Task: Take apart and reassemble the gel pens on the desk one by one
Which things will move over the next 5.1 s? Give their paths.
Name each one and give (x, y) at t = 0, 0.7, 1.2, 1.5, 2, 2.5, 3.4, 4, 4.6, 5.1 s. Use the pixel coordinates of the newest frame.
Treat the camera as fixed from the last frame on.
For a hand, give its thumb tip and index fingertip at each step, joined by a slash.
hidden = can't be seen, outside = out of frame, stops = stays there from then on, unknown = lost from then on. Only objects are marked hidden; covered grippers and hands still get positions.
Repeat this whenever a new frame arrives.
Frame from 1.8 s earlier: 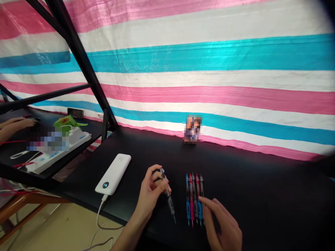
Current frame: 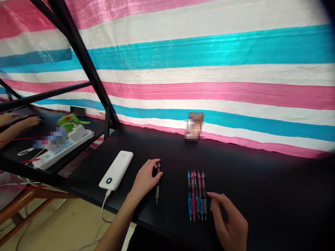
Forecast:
gray gel pen: (158, 183) (164, 170) stops
blue gel pen: (189, 196) (189, 196) (184, 196) (188, 186) (187, 191) (197, 187) (190, 185) (189, 183) (189, 182) (193, 182)
left hand: (160, 172)/(162, 161) (187, 195)/(193, 196) (185, 193)/(186, 194) (184, 181)/(194, 184) (183, 187)/(192, 194) (184, 183)/(193, 178) (181, 180)/(180, 179) (179, 178)/(178, 176) (179, 177)/(177, 175) (177, 175)/(175, 174)
right hand: (214, 200)/(207, 196) (223, 201)/(215, 197) (222, 200)/(215, 195) (206, 199)/(204, 209) (211, 195)/(205, 203) (212, 187)/(208, 196) (215, 183)/(213, 200) (215, 182)/(214, 197) (215, 185)/(213, 193) (224, 187)/(222, 190)

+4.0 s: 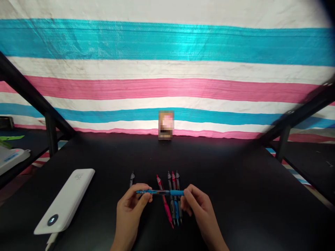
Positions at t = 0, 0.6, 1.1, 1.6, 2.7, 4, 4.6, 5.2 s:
blue gel pen: (161, 192) (162, 191) (165, 191) (166, 190) (164, 198) (161, 195) (160, 189) (147, 197)
left hand: (148, 192)/(147, 189) (147, 191)/(146, 188) (144, 190)/(143, 189) (140, 189)/(139, 187) (150, 194)/(150, 193) (149, 189)/(148, 188) (149, 182)/(150, 175) (143, 181)/(137, 169)
right hand: (184, 189)/(184, 204) (184, 191)/(184, 199) (193, 191)/(192, 193) (202, 192)/(201, 193) (189, 197)/(190, 217) (183, 200)/(187, 216) (180, 192)/(180, 213) (187, 192)/(181, 200)

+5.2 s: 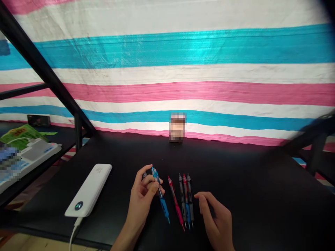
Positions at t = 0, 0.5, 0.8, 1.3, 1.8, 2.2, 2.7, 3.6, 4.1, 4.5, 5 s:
blue gel pen: (161, 195) (159, 196) (158, 196) (144, 190) (144, 197) (151, 176) stops
pink gel pen: (176, 203) (176, 203) (176, 203) (176, 203) (176, 203) (176, 203) (172, 192) (178, 195) (174, 196) (176, 197) (174, 194)
left hand: (158, 179)/(151, 167) (157, 178)/(152, 168) (157, 180)/(152, 169) (144, 174)/(141, 163) (144, 184)/(149, 170) (155, 187)/(164, 175) (162, 190)/(172, 193) (163, 191)/(165, 186) (162, 192)/(161, 191) (159, 190)/(160, 190) (158, 190)/(159, 190)
right hand: (201, 195)/(194, 202) (200, 196)/(194, 203) (200, 198)/(194, 203) (200, 199)/(194, 204) (198, 200)/(193, 206) (200, 198)/(195, 205) (194, 203)/(189, 209) (202, 196)/(200, 220) (195, 197)/(194, 217) (191, 203)/(186, 200) (197, 193)/(199, 213)

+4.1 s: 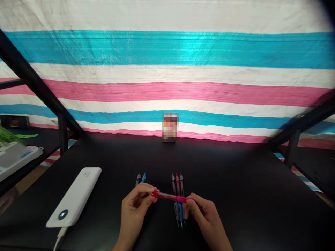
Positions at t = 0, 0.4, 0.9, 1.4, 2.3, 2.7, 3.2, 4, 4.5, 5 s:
pink gel pen: (166, 196) (168, 197) (167, 194) (166, 194) (167, 192) (170, 190) (169, 190) (166, 194) (164, 195) (162, 195)
left hand: (154, 193)/(153, 193) (151, 192)/(152, 192) (150, 192)/(151, 191) (149, 190)/(149, 188) (146, 188)/(144, 185) (143, 186)/(141, 184) (143, 186)/(142, 185) (148, 189)/(147, 188) (147, 188)/(145, 187) (146, 188)/(145, 185)
right hand: (187, 196)/(186, 216) (182, 203)/(179, 200) (189, 192)/(190, 211) (186, 192)/(186, 205) (191, 193)/(191, 195) (202, 194)/(201, 196) (197, 195)/(198, 197) (188, 199)/(187, 186) (187, 199)/(183, 203) (185, 200)/(182, 211)

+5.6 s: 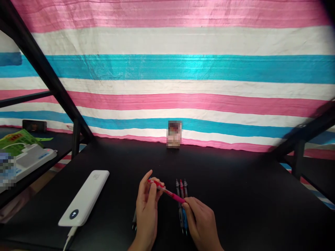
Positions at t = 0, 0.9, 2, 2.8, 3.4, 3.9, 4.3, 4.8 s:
pink gel pen: (167, 192) (160, 199) (147, 202) (151, 193) stops
gray gel pen: (180, 206) (180, 206) (180, 206) (180, 206) (172, 200) (167, 202) (167, 203) (171, 199)
left hand: (155, 183)/(151, 173) (156, 180)/(152, 171) (153, 184)/(157, 174) (172, 210)/(183, 207) (170, 200)/(178, 203) (169, 205)/(174, 213) (170, 205)/(174, 205) (160, 199)/(162, 198)
right hand: (186, 203)/(181, 211) (195, 201)/(187, 200) (193, 201)/(187, 202) (202, 201)/(195, 202) (194, 207)/(190, 218) (188, 210)/(184, 216) (190, 204)/(189, 220) (193, 201)/(187, 200)

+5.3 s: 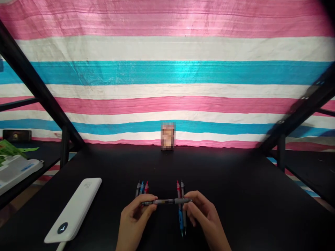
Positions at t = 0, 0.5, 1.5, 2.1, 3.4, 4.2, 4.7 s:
gray gel pen: (166, 202) (168, 203) (169, 197) (169, 205) (166, 208) (153, 201) (146, 198)
left hand: (155, 203)/(156, 201) (157, 204)/(157, 202) (149, 195)/(149, 195) (157, 202)/(158, 201) (152, 200)/(157, 206) (147, 184)/(140, 176) (143, 177)/(138, 169)
right hand: (188, 198)/(184, 206) (189, 200)/(185, 203) (204, 198)/(202, 197) (192, 205)/(189, 220) (184, 211)/(193, 231) (186, 211)/(180, 210) (195, 206)/(189, 206)

